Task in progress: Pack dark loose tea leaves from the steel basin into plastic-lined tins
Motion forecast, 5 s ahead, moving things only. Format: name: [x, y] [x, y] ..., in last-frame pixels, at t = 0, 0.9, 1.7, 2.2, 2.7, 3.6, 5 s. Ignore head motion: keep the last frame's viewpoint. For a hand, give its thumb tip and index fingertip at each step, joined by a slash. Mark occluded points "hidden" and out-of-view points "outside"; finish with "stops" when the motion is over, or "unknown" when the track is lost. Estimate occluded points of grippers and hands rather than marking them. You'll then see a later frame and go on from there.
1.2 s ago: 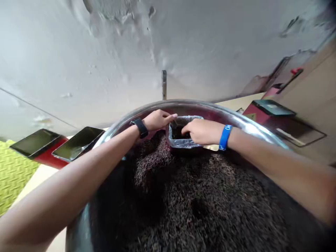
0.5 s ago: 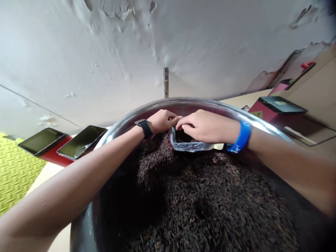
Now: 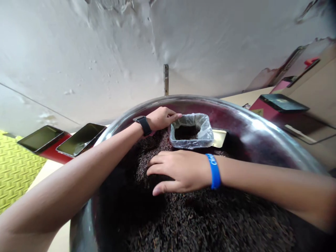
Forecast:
red tea tin: [190, 142] [189, 147] [186, 148] [190, 142] [189, 146] [189, 131] [189, 144]
clear plastic liner bag: [191, 140] [190, 143] [180, 142] [191, 138] [188, 143] [191, 122] [188, 142]
right hand: [156, 191]/[151, 174] [177, 123]/[177, 121] [171, 136]/[168, 138] [193, 226]/[177, 188] [180, 136]/[182, 131] [165, 160]/[169, 155] [180, 129]/[183, 127]

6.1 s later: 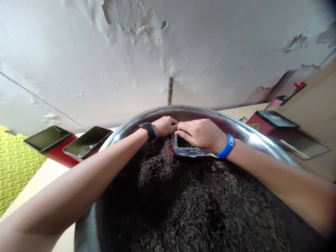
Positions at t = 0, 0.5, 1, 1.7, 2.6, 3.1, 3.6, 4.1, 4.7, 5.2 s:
red tea tin: [190, 153] [192, 150] [192, 142] [192, 150] [182, 153] [193, 150] [191, 153] [188, 141] [192, 150] [190, 140]
clear plastic liner bag: [189, 150] [193, 147] [195, 135] [193, 147] [180, 151] [194, 148] [191, 151] [192, 128] [193, 146] [196, 129]
left hand: [182, 128]/[177, 133] [184, 125]/[179, 131] [184, 126]/[176, 133] [184, 125]/[178, 131] [183, 127]/[177, 133] [184, 126]/[177, 133] [182, 127]/[179, 132] [187, 126]/[185, 126] [185, 128]/[186, 127] [183, 129]/[178, 133]
right hand: [177, 135]/[179, 134] [165, 214]/[163, 186] [163, 174]/[169, 166] [169, 231]/[166, 192] [173, 143]/[173, 142] [171, 237]/[176, 203] [179, 138]/[182, 135] [179, 156]/[184, 154] outside/[175, 213] [174, 156]/[174, 147]

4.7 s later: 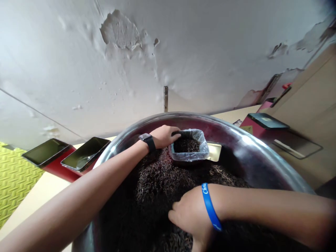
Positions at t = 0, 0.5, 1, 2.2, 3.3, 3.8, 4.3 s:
red tea tin: [188, 155] [187, 145] [188, 157] [188, 156] stops
clear plastic liner bag: [189, 152] [191, 135] [186, 155] [188, 154] [189, 152] stops
left hand: [181, 134]/[181, 133] [179, 135]/[175, 139] stops
right hand: outside/[174, 221] [170, 163]/[170, 154] [191, 141]/[183, 146] [175, 151]/[175, 144] outside outside outside

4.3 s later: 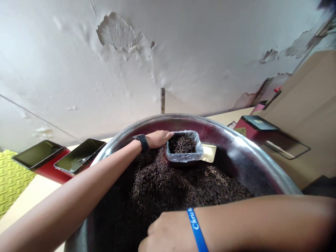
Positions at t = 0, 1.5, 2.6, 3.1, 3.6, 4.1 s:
red tea tin: [184, 156] [184, 148] [184, 157] [183, 157] stops
clear plastic liner bag: [185, 153] [185, 143] [185, 154] [184, 150] [182, 136] [184, 137]
left hand: [175, 132]/[172, 139] [174, 132]/[171, 141] [173, 133]/[174, 141] [172, 131]/[173, 144] [167, 123]/[167, 118] [171, 123]/[173, 123]
right hand: outside [162, 190]/[156, 182] [178, 139]/[174, 132] [189, 133]/[197, 137] [188, 121]/[193, 121] [193, 126]/[194, 123]

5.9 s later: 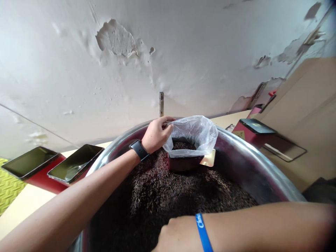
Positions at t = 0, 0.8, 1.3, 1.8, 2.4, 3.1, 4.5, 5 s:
clear plastic liner bag: [191, 137] [184, 139] [188, 136] [188, 139] [189, 142] [187, 136] [189, 145] [184, 146]
left hand: [173, 126]/[177, 122] [172, 123]/[177, 122] [170, 161]/[186, 135] unknown
right hand: outside [179, 142]/[177, 134] [200, 125]/[205, 129] [189, 136]/[181, 124] [191, 138]/[182, 138] [187, 133]/[188, 133] [190, 135]/[183, 132] unknown

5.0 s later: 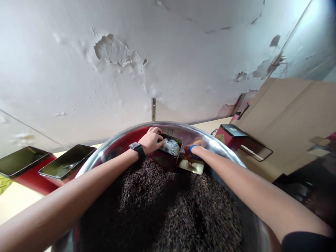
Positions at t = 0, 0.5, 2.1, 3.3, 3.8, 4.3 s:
red tea tin: [166, 155] [164, 155] [158, 157] [227, 170] stops
tin lid with gold underside: hidden hidden [164, 145] [229, 137] [229, 137] hidden
red tea tin: [67, 168] [67, 168] [67, 168] [64, 180] [67, 175] [66, 130]
left hand: [167, 142]/[164, 143] [165, 142]/[163, 143] [160, 136]/[162, 133] [81, 160]/[76, 165] [81, 169]/[75, 173] [75, 127]/[73, 126]

